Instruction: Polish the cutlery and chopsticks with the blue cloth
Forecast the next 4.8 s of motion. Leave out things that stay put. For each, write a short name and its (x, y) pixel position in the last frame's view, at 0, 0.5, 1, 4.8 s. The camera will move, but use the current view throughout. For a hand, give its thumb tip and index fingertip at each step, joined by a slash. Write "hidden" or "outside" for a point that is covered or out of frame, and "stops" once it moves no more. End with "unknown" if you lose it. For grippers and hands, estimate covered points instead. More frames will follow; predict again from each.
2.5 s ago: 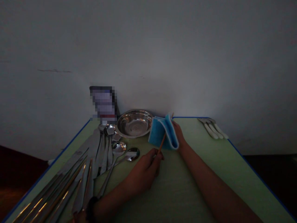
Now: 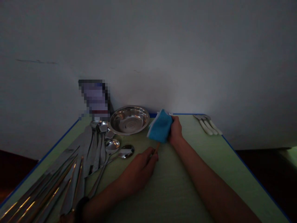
wooden chopstick: (159, 144) (160, 145) (160, 145) (166, 136)

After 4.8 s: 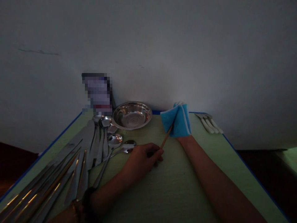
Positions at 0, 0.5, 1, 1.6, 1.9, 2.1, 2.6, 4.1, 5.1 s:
blue cloth: hidden (159, 127) (159, 132) (167, 126) (162, 126) (156, 129) (162, 126) (161, 129) (159, 130)
wooden chopstick: (169, 132) (170, 123) (166, 129) (169, 142) (161, 145) (161, 142) (162, 141) (163, 135) (163, 137)
left hand: (163, 150)/(163, 157) (161, 149)/(159, 159) (165, 157)/(159, 168) (167, 170)/(156, 181) (163, 152)/(168, 155) (164, 151)/(159, 166) (165, 150)/(164, 153) (158, 142)/(153, 138) (161, 153)/(163, 144)

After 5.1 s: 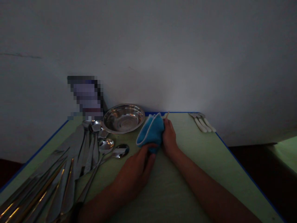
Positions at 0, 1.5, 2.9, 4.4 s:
left hand: (154, 156)/(156, 146) (153, 158)/(155, 140) stops

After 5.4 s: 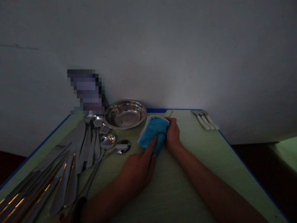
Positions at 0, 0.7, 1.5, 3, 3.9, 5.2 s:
blue cloth: (154, 133) (155, 133) (155, 133) (155, 132) (156, 132) (151, 126)
wooden chopstick: (161, 134) (161, 134) (161, 134) (161, 134) (161, 133) (156, 129)
left hand: (155, 156)/(157, 138) (155, 156)/(157, 138) (155, 156)/(157, 138) (155, 156)/(158, 138) (155, 155)/(157, 138) (153, 149)/(152, 133)
right hand: (172, 119)/(163, 120) (172, 119)/(163, 119) (173, 119)/(164, 119) (172, 118)/(165, 118) (172, 117)/(165, 119) (166, 115)/(157, 119)

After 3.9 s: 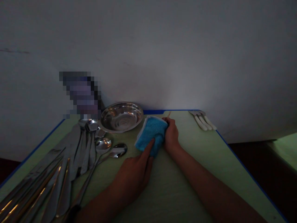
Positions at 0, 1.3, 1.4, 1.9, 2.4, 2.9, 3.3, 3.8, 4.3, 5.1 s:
blue cloth: (151, 134) (146, 129) (144, 130) (170, 120) (160, 125) (186, 112) (153, 129) (181, 110) (164, 133) (149, 153)
wooden chopstick: (158, 136) (152, 131) (151, 131) (161, 140) (156, 141) (171, 134) (154, 136) (165, 136) (149, 119) (186, 118)
left hand: (152, 158)/(154, 141) (149, 152)/(148, 136) (148, 150)/(146, 134) (152, 157)/(154, 150) (151, 155)/(153, 155) (151, 159)/(155, 161) (149, 153)/(152, 157) (153, 155)/(154, 165) (142, 140)/(142, 154) (174, 150)/(171, 157)
right hand: (169, 119)/(161, 121) (162, 117)/(153, 121) (154, 120)/(147, 124) (177, 114)/(173, 116) (169, 116)/(164, 122) (191, 107)/(187, 109) (159, 122)/(154, 131) (190, 105)/(185, 107) (169, 124)/(165, 125) (186, 113)/(182, 118)

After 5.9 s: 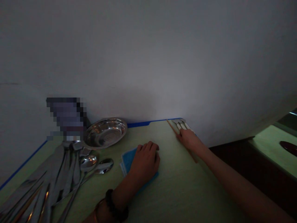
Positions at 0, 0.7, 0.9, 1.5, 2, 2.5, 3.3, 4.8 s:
bunch of steel table knives: (46, 195) (46, 195) (46, 195) (46, 195) (46, 195) (46, 195) (44, 209) (71, 189)
left hand: (156, 154)/(159, 152) (156, 155)/(159, 154) (154, 153)/(159, 149) (82, 153)/(77, 158) (32, 187)/(38, 182) (35, 193)/(26, 199) (43, 194)/(32, 199) (55, 191)/(54, 188)
right hand: (178, 136)/(180, 136) (181, 135)/(183, 136) (175, 136)/(178, 136) (129, 150)/(133, 153) (128, 144)/(132, 147) stops

